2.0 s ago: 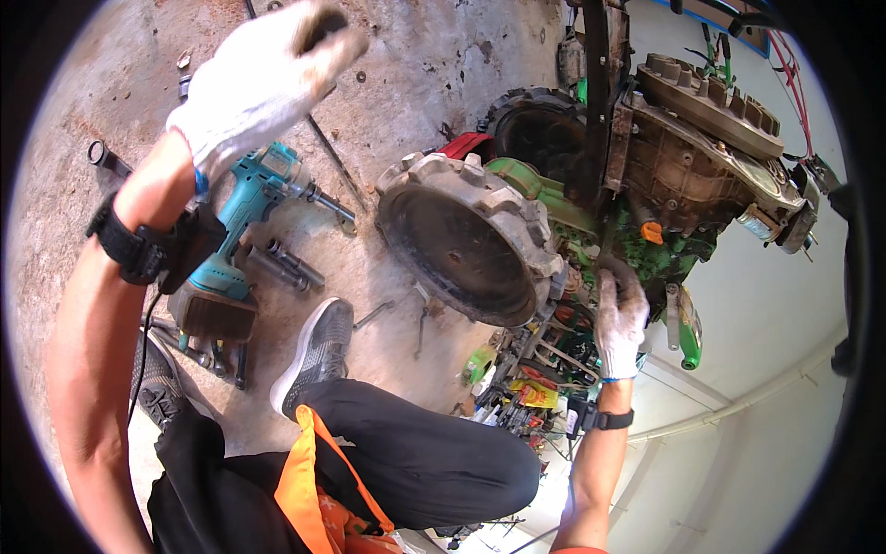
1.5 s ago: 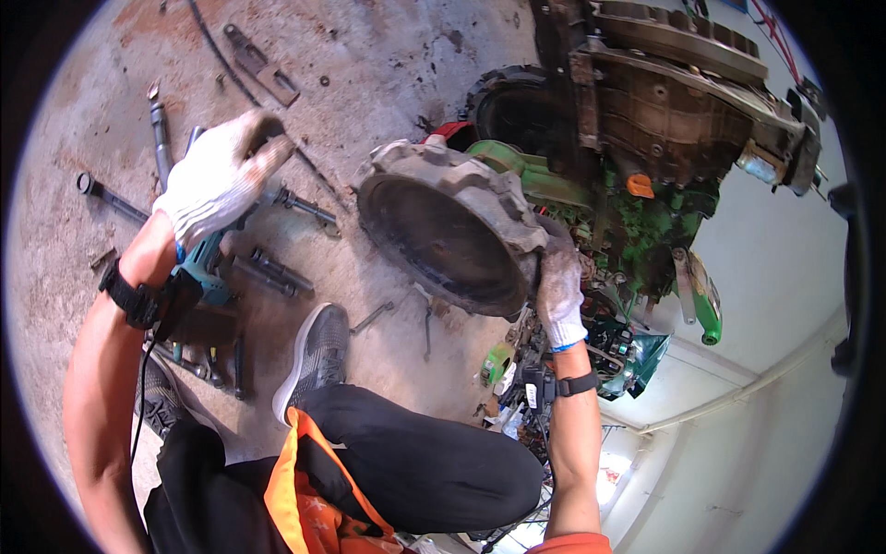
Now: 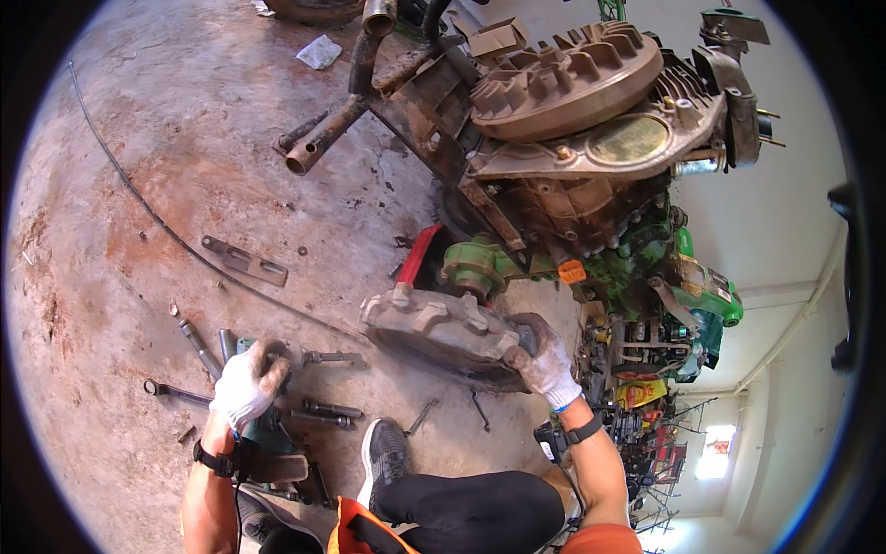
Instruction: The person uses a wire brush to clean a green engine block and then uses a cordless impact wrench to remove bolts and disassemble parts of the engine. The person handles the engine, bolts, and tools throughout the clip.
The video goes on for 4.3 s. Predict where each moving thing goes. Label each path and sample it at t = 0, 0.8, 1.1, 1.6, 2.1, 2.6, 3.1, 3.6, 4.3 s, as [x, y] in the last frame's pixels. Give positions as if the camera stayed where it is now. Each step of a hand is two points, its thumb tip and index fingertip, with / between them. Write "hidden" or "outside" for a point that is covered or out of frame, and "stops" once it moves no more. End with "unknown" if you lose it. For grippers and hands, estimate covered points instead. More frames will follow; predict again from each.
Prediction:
left hand: [283, 363]/[278, 348] [292, 384]/[285, 360] [292, 388]/[286, 358] [281, 383]/[275, 356] [273, 391]/[263, 364] [274, 387]/[262, 361] [273, 386]/[262, 361] [282, 199]/[262, 164] [355, 133]/[348, 139]
right hand: [501, 351]/[511, 319] [521, 357]/[534, 331] [528, 354]/[539, 332] [571, 332]/[575, 323] [607, 300]/[585, 298] [573, 316]/[583, 292] [579, 321]/[590, 303] [586, 315]/[587, 303] [575, 218]/[578, 168]

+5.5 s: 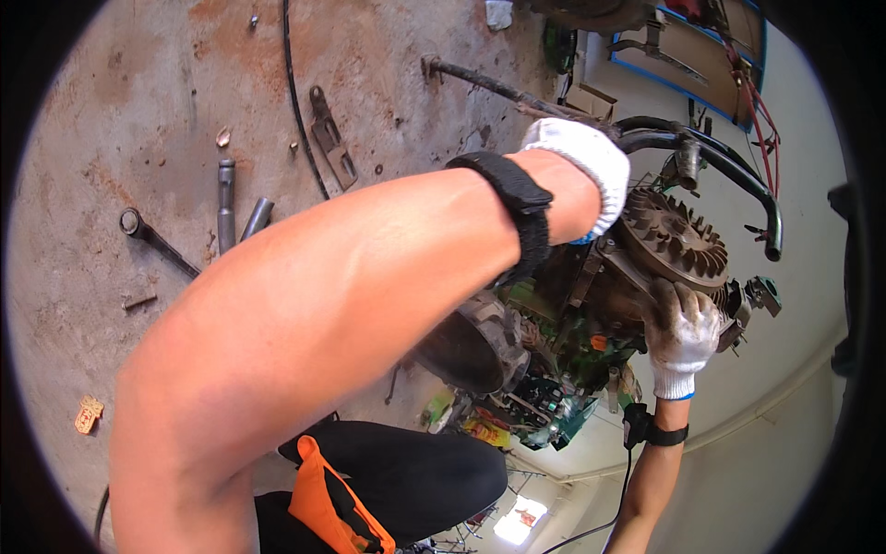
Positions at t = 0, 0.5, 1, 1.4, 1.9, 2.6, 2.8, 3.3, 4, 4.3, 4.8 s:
left hand: [581, 199]/[581, 192] [608, 213]/[564, 188] [402, 304]/[383, 285] [368, 316]/[353, 296] [226, 328]/[226, 285] unknown
right hand: [649, 301]/[662, 285] [661, 298]/[669, 279] [655, 296]/[665, 281] [653, 302]/[663, 287] [666, 304]/[677, 292] [674, 322]/[686, 312] [679, 333]/[690, 324] [659, 327]/[671, 319] [603, 354]/[618, 345] [550, 344]/[550, 332] [547, 303]/[532, 294]

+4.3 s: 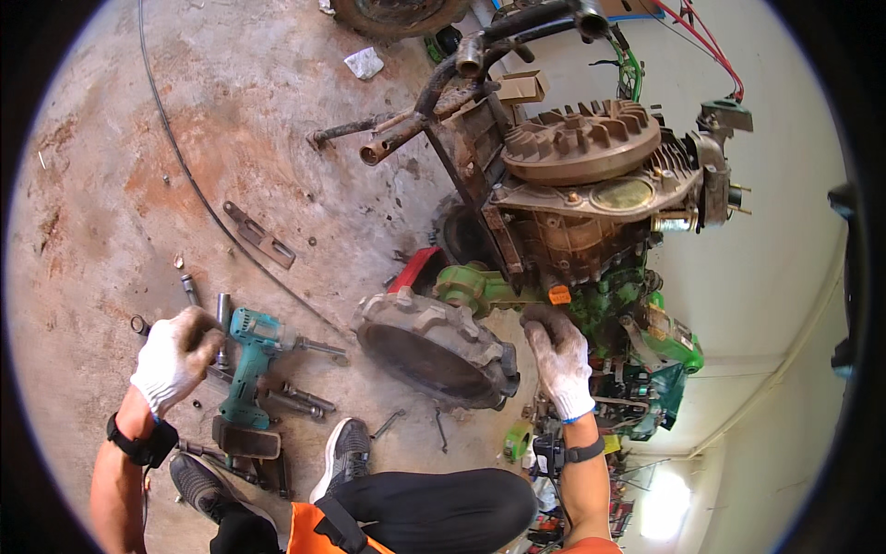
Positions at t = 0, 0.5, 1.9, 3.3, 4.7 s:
left hand: [213, 339]/[210, 335] [235, 396]/[229, 374] [262, 391]/[230, 356] [281, 369]/[281, 368] [287, 371]/[288, 376]
right hand: [534, 326]/[532, 315] [520, 287]/[510, 286] [500, 260]/[485, 256] [504, 276]/[488, 270] [615, 265]/[620, 255]

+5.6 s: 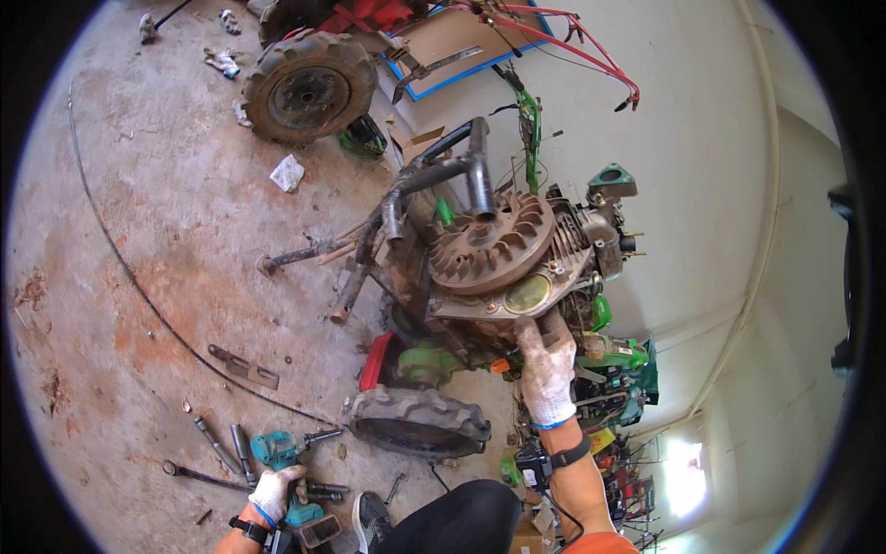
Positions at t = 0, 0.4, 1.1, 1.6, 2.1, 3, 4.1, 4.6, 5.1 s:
teal cordless impact wrench: [282, 465] [272, 462] [269, 471] [293, 485] [302, 485] [390, 521] [377, 473] [364, 468] [360, 477]
left hand: [300, 469]/[302, 474] [291, 466]/[287, 471] [288, 484]/[286, 486] [310, 499]/[299, 468] [316, 501]/[314, 474] [420, 519]/[392, 477] [403, 482]/[385, 451] [393, 479]/[376, 447] [396, 485]/[373, 453]
right hand: [521, 319]/[519, 301] [486, 316]/[488, 303] [456, 321]/[449, 301] [438, 315]/[431, 289] [409, 353]/[392, 341] [485, 358]/[454, 346] [461, 325]/[424, 314] [416, 328]/[384, 315] [418, 343]/[383, 336]

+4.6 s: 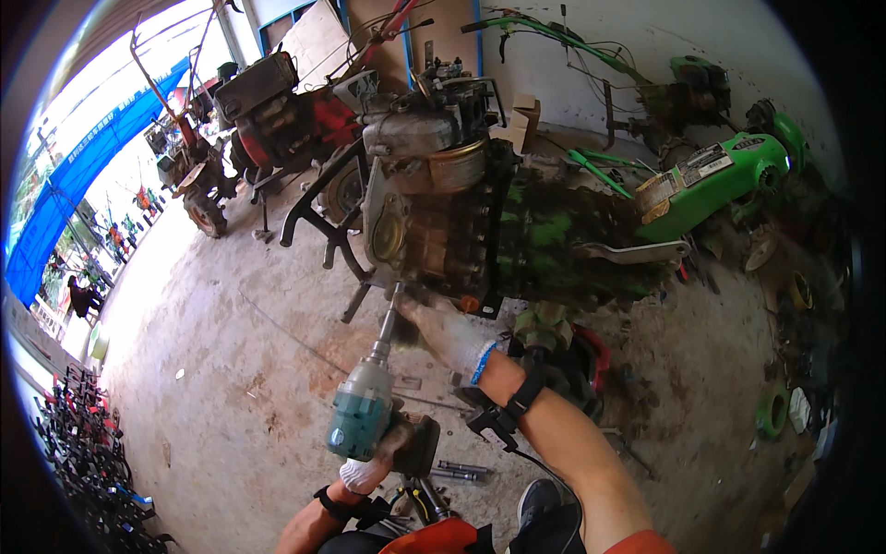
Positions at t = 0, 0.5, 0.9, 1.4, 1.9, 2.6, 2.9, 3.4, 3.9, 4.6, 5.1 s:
teal cordless impact wrench: [365, 414] [377, 426] [385, 448] [419, 465] [402, 462] [400, 463] [404, 470] [409, 475] [411, 477] [403, 466] [326, 476]
left hand: [404, 432]/[398, 406] [411, 439]/[408, 413] [413, 461]/[409, 438] [433, 476]/[434, 462] [414, 468]/[414, 464] [422, 457]/[422, 449] [430, 459]/[428, 448] [436, 462]/[432, 447] [438, 466]/[434, 447] [430, 473]/[424, 449] [302, 452]/[327, 456]
right hand: [403, 304]/[398, 304] [402, 315]/[398, 319] [451, 279]/[458, 252] [491, 172]/[537, 110] [534, 153]/[559, 111] [502, 168]/[517, 127] [478, 175]/[538, 128] [477, 204]/[472, 163] [458, 192]/[450, 188] [523, 275]/[502, 230] [497, 373]/[485, 333]

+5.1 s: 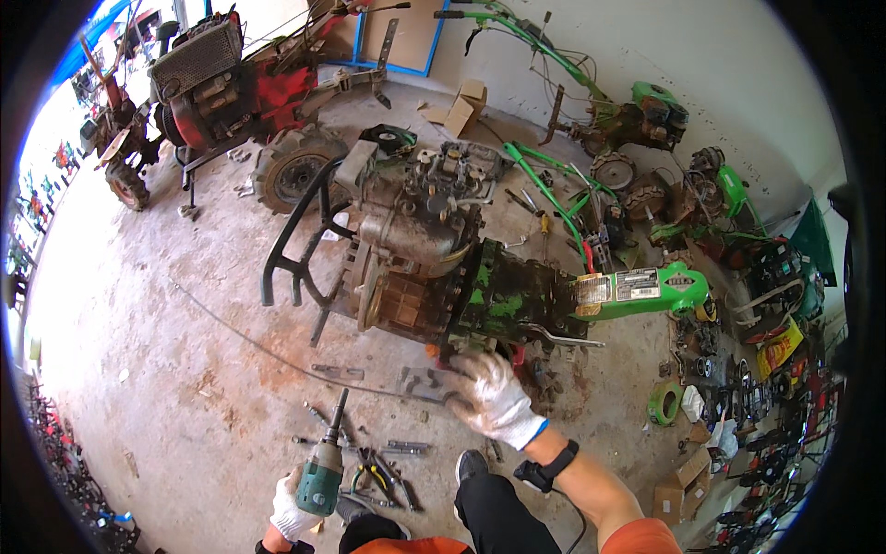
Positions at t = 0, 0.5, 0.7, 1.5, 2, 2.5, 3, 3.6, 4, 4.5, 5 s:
teal cordless impact wrench: [321, 481] outside hidden outside outside [711, 475] [712, 391] [694, 273] [669, 208] [650, 208] [623, 213]
left hand: [296, 465]/[317, 464] outside unknown
right hand: [455, 403]/[448, 377] [596, 477]/[586, 468] [655, 425]/[640, 418] [707, 485]/[702, 481] [710, 360]/[706, 359] [689, 250]/[684, 254] [670, 202]/[663, 204] [609, 149]/[605, 154] [560, 112]/[557, 120] [538, 93]/[534, 101] [495, 83]/[492, 91]

